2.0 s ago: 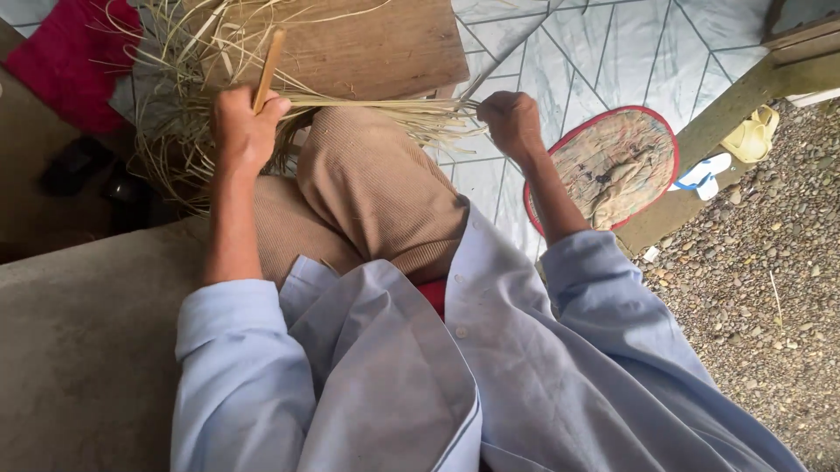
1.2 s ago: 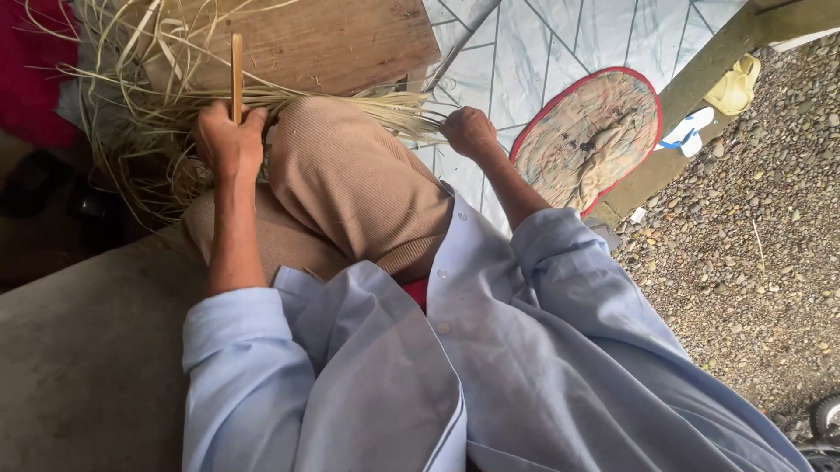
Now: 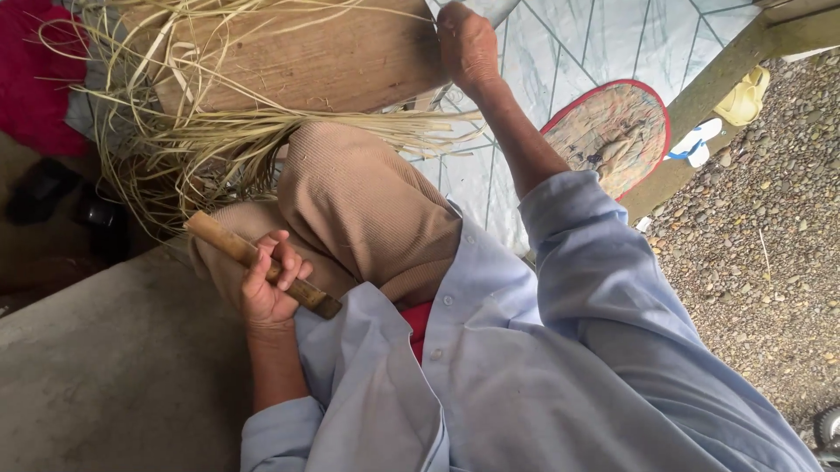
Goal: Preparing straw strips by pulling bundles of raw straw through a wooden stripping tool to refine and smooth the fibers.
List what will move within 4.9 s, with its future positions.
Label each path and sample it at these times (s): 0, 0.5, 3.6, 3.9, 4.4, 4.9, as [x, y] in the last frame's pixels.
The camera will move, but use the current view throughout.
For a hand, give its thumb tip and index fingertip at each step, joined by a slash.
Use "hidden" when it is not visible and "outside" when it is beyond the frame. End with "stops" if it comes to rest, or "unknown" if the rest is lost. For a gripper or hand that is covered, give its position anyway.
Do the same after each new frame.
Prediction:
flat wooden stripping tool: [262, 264] [268, 263] [265, 260] [304, 193] [260, 172] [279, 204]
bundle of straw strips: hidden hidden hidden [307, 68] [305, 172] [303, 193]
left hand: [265, 251]/[283, 235] [269, 248]/[288, 234] [283, 245]/[296, 232] [339, 169]/[343, 168] [310, 152]/[298, 162] [339, 195]/[331, 198]
right hand: [447, 20]/[442, 29] [429, 15]/outside unknown

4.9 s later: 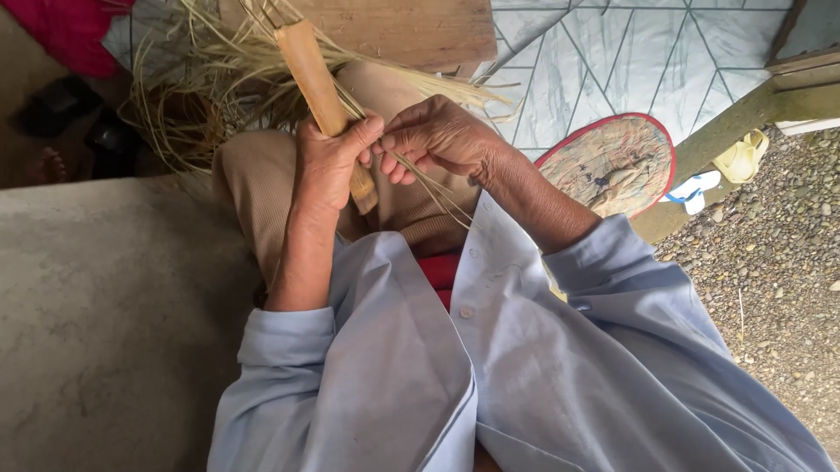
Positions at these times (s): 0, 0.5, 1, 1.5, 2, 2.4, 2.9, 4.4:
flat wooden stripping tool: [328, 115] [302, 123] [319, 157] [310, 155] [349, 185] [327, 184] [316, 171] [336, 178]
bundle of straw strips: [354, 108] [344, 129] [344, 146] [334, 145] [348, 114] [346, 115] [343, 119] [354, 121]
left hand: [386, 118]/[376, 123] [357, 129]/[353, 117] [379, 165]/[362, 163] [363, 159]/[350, 153] [396, 202]/[386, 193] [370, 185]/[371, 188] [363, 171]/[360, 167] [371, 192]/[363, 200]
right hand: [380, 147]/[377, 143] [374, 171]/[370, 166] [368, 184]/[366, 170] [360, 190]/[361, 175] [356, 148]/[361, 142] [361, 154]/[365, 141] [359, 159]/[363, 144] [350, 118]/[360, 108]

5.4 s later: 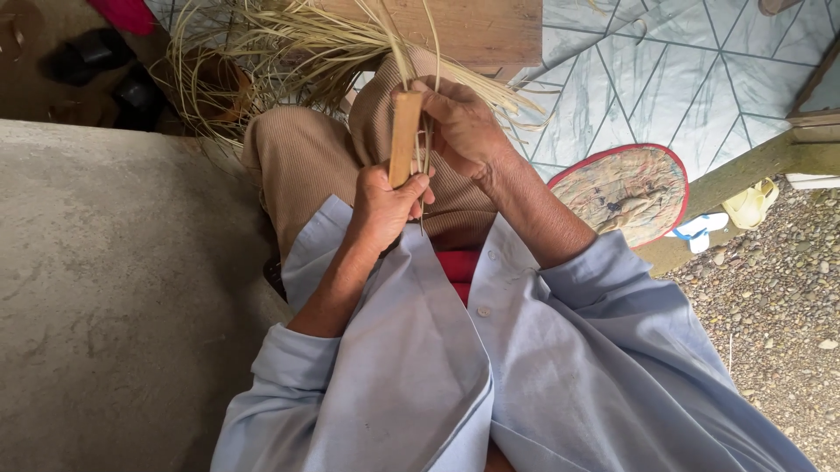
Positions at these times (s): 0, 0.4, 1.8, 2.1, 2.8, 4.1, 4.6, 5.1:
flat wooden stripping tool: [403, 151] [383, 144] [266, 83] [187, 72] [380, 113] [369, 119] [130, 222] [462, 112]
bundle of straw strips: [409, 72] [441, 64] [367, 98] [418, 51] [574, 58] [406, 152] [417, 100] [364, 103]
left hand: [426, 177]/[433, 177] [419, 165]/[419, 163] [289, 52]/[299, 52] [191, 34]/[194, 26] [422, 124]/[426, 119] [371, 144]/[357, 151] [195, 187]/[238, 144] [471, 117]/[449, 143]
right hand: [415, 86]/[403, 96] [444, 77]/[436, 86] [456, 141]/[456, 165] [622, 72]/[633, 58] [550, 76]/[545, 80] [465, 169]/[455, 177] [464, 147]/[462, 165] [455, 155]/[472, 175]

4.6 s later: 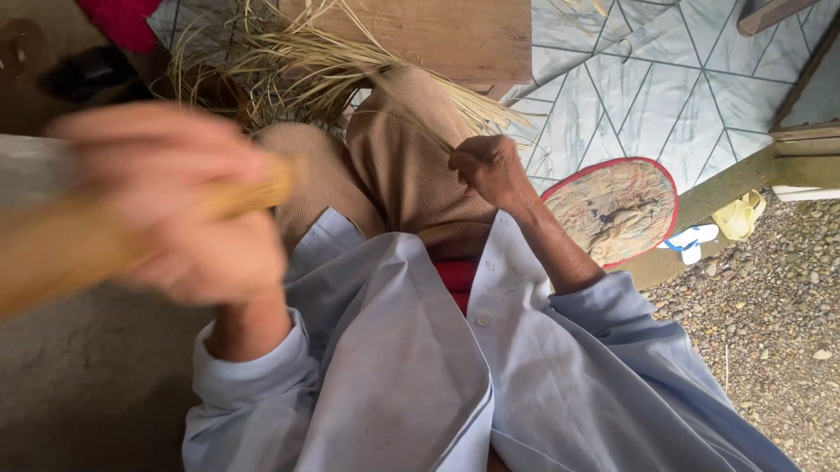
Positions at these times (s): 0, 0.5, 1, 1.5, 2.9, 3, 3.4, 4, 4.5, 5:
flat wooden stripping tool: [131, 229] [452, 126] [395, 60] [379, 47] [333, 69] [336, 65] [273, 66] [388, 83] [347, 139] [361, 115]
bundle of straw strips: [409, 115] [358, 118] [414, 146] [422, 140] [409, 146] [412, 148] [407, 151] [418, 170] [416, 137] [419, 165]
left hand: [194, 196]/[236, 157] [461, 131]/[440, 157] [404, 66]/[396, 93] [393, 44]/[378, 74] [366, 57]/[367, 84] [355, 52]/[355, 85] [289, 31]/[315, 63] [397, 105]/[386, 115] [394, 128]/[397, 152] [383, 93]/[363, 98]
right hand: [455, 160]/[453, 178] [447, 167]/[463, 187] [451, 196]/[458, 220] [481, 208]/[491, 237] [455, 208]/[478, 235] [463, 215]/[477, 242] [478, 207]/[486, 227] [466, 219]/[462, 238] [489, 192]/[480, 200] [448, 198]/[448, 212]

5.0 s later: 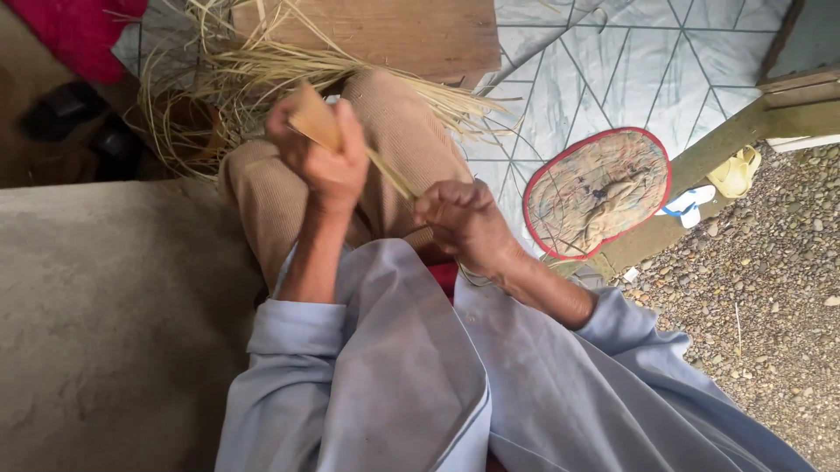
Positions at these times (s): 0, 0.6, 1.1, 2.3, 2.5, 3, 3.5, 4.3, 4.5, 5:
flat wooden stripping tool: [322, 127] [321, 97] [389, 92] [238, 88] [164, 64] [443, 166] [362, 105] [112, 147] [264, 169] [434, 113]
bundle of straw strips: [387, 172] [397, 174] [408, 171] [356, 166] [393, 213] [406, 215] [416, 120] [267, 92] [347, 106] [348, 139]
left hand: [341, 102]/[322, 110] [351, 105]/[349, 122] [395, 100]/[382, 127] [252, 77]/[263, 105] [207, 65]/[228, 91] [451, 202]/[428, 195] [420, 109]/[404, 120] [99, 98]/[110, 89] [289, 138]/[292, 148] [453, 131]/[432, 154]
right hand: [420, 202]/[421, 217] [443, 197]/[460, 216] [431, 201]/[448, 222] [435, 221]/[455, 241] [463, 224]/[479, 239] [447, 179]/[433, 170] [430, 150]/[420, 168] [467, 152]/[465, 161] [452, 154]/[451, 162] [449, 167]/[451, 182]

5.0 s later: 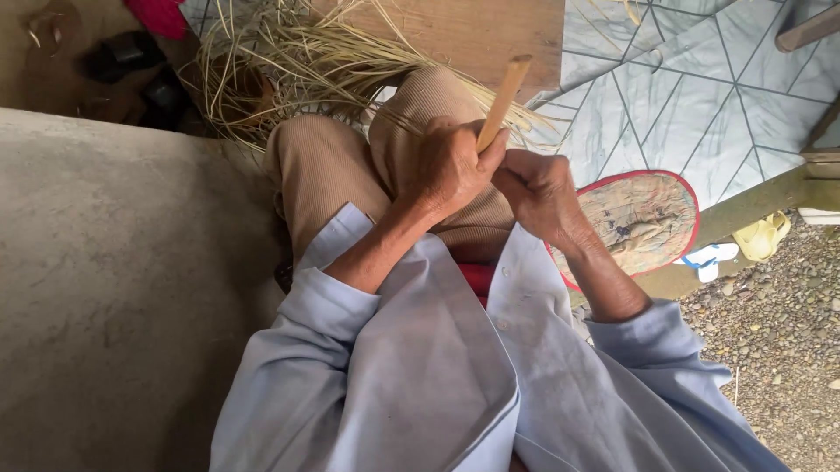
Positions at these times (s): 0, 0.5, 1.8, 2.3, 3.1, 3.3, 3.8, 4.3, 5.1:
flat wooden stripping tool: [496, 115] [402, 77] [397, 79] [266, 37] [492, 120] [408, 73] [491, 177] [431, 100] [534, 165]
bundle of straw strips: [407, 126] [450, 161] [453, 145] [401, 136] [491, 185] [462, 167] [433, 144] [480, 173] [430, 148]
left hand: [513, 136]/[485, 155] [421, 81]/[405, 115] [431, 73]/[412, 67] [274, 15]/[296, 47] [478, 150]/[476, 153] [422, 99]/[407, 109] [517, 182]/[518, 173] [447, 87]/[441, 94] [541, 187]/[513, 198]
right hand: [498, 171]/[497, 186] [516, 223]/[520, 242] [483, 187]/[486, 206] [519, 226]/[526, 246] [512, 209]/[512, 224] [549, 230]/[546, 239] [529, 195]/[532, 204] [508, 209]/[509, 224] [515, 217]/[515, 230]

